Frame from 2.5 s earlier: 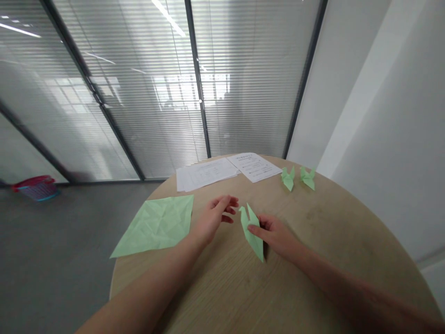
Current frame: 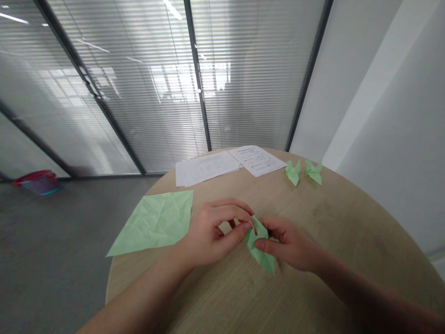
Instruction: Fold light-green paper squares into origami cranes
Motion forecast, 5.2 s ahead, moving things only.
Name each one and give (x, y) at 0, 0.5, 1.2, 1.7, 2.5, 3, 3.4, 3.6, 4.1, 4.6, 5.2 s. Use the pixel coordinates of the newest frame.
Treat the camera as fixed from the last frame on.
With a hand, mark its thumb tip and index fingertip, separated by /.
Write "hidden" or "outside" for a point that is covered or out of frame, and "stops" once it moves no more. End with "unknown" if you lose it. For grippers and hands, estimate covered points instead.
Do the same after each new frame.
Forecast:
light-green origami crane: (259, 245) (264, 251) (257, 240) (263, 236) (275, 233) (273, 235) (273, 246) (282, 251) (278, 254) (275, 253) (271, 253)
left hand: (249, 225)/(257, 229) (250, 209)/(250, 218) (259, 214)/(254, 214) (260, 224)/(263, 230) (257, 227)/(261, 230) (251, 221)/(257, 232) (230, 199)/(235, 205) (253, 216)/(256, 210) (260, 226)/(258, 221) (256, 227)/(259, 229) (258, 227)/(264, 231)
right hand: (253, 243)/(258, 246) (256, 242)/(255, 240) (256, 231)/(258, 233) (264, 226)/(263, 230) (269, 231)/(266, 237) (261, 234)/(260, 238) (259, 233)/(261, 241) (261, 228)/(261, 224) (262, 228)/(258, 231) (259, 230)/(255, 234) (259, 234)/(260, 236)

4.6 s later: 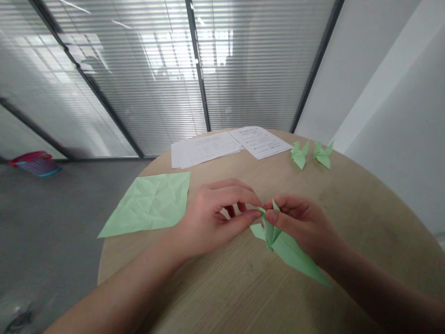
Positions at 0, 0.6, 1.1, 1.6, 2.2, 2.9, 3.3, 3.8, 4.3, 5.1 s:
left hand: (258, 212)/(262, 214) (260, 211)/(267, 216) (258, 214)/(266, 221) (258, 216)/(268, 220) (258, 218)/(264, 220) (260, 219)/(265, 221) (263, 223)/(269, 223) (262, 220)/(268, 220) (276, 227)/(280, 226) (263, 204)/(262, 209)
right hand: (262, 215)/(256, 219) (261, 219)/(262, 221) (260, 220)/(260, 223) (261, 221)/(261, 223) (260, 221)/(261, 224) (268, 220)/(269, 222) (268, 221)/(268, 222) (278, 219)/(276, 222) (278, 227)/(277, 225) (278, 201)/(279, 209)

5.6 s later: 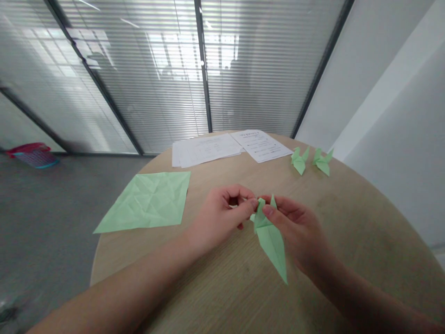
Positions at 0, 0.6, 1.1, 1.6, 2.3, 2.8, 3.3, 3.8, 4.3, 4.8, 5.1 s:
light-green origami crane: (268, 236) (261, 229) (256, 212) (249, 206) (254, 201) (252, 200) (250, 197) (255, 204) (258, 202) (249, 195) (248, 194)
left hand: (261, 203)/(256, 209) (257, 196)/(254, 202) (239, 179)/(246, 185) (249, 194)/(247, 198) (249, 192)/(245, 193) (245, 188)/(241, 190) (260, 202)/(252, 215) (263, 207)/(252, 223) (262, 208)/(249, 222) (254, 197)/(248, 211) (253, 197)/(246, 210)
right hand: (261, 209)/(254, 208) (253, 208)/(254, 207) (260, 201)/(257, 208) (260, 198)/(257, 202) (261, 196)/(259, 200) (262, 195)/(262, 199) (261, 199)/(261, 200) (264, 189)/(258, 197) (269, 186)/(268, 193) (277, 180)/(267, 186) (259, 194)/(262, 194)

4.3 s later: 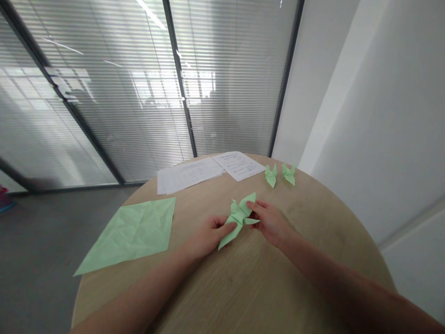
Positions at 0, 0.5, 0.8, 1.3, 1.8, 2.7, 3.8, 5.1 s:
light-green origami crane: (238, 218) (230, 213) (230, 212) (243, 208) (316, 190) (309, 186) stops
light-green paper square: (134, 233) (134, 233) (134, 233) (134, 233) (134, 233) (134, 233) (156, 233) (240, 244)
left hand: (240, 223)/(232, 238) (233, 214)/(231, 227) (233, 214)/(229, 227) (226, 206)/(228, 223) (233, 217)/(234, 228) (232, 215)/(229, 226) (185, 216)/(179, 224) (210, 205)/(209, 207)
right hand: (245, 203)/(246, 209) (252, 196)/(246, 203) (239, 210)/(242, 210) (251, 201)/(254, 204) (322, 186)/(323, 188) (326, 177)/(326, 179) (278, 225)/(272, 223) (255, 204)/(255, 207)

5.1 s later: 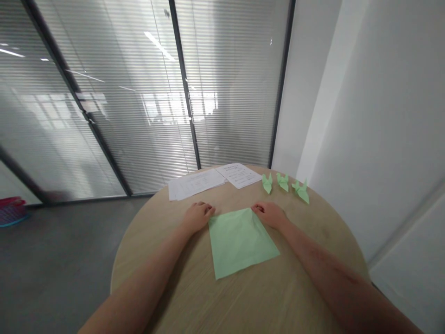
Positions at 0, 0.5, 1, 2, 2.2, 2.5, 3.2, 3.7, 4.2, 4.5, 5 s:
light-green paper square: (241, 241) (242, 240) (238, 239) (237, 235) (237, 234) (237, 235) (239, 237) (238, 236) (238, 235) (237, 236) (240, 227)
left hand: (214, 208)/(213, 211) (214, 220)/(208, 221) (211, 222)/(207, 220) (213, 213)/(212, 211) (214, 212)/(213, 211) (213, 212)/(213, 212) (215, 219)/(212, 215) (216, 223)/(212, 219) (214, 223)/(211, 220) (215, 222)/(212, 220) (218, 214)/(216, 212)
right hand: (253, 207)/(254, 210) (249, 215)/(251, 207) (250, 216)/(252, 208) (250, 212)/(251, 207) (251, 212)/(252, 208) (250, 212)/(252, 209) (253, 215)/(256, 212) (254, 217)/(254, 216) (255, 215)/(256, 216) (254, 215)/(254, 216) (259, 203)/(255, 203)

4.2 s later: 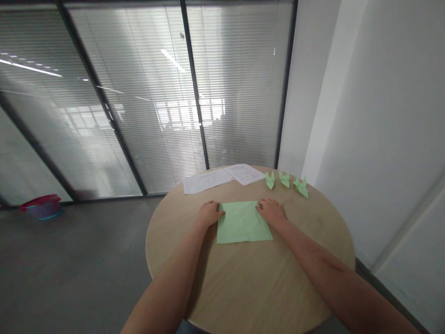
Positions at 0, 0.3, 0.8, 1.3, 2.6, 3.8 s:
light-green paper square: (243, 222) (242, 222) (244, 214) (241, 208) (240, 201) (238, 202)
left hand: (223, 212)/(220, 210) (223, 212)/(220, 210) (226, 204)/(224, 203) (230, 203)/(230, 207) (224, 198)/(226, 205) (217, 192)/(214, 202)
right hand: (258, 207)/(259, 208) (257, 206)/(257, 208) (261, 196)/(258, 196) (255, 202)/(253, 200) (257, 200)/(255, 205) (258, 197)/(258, 200)

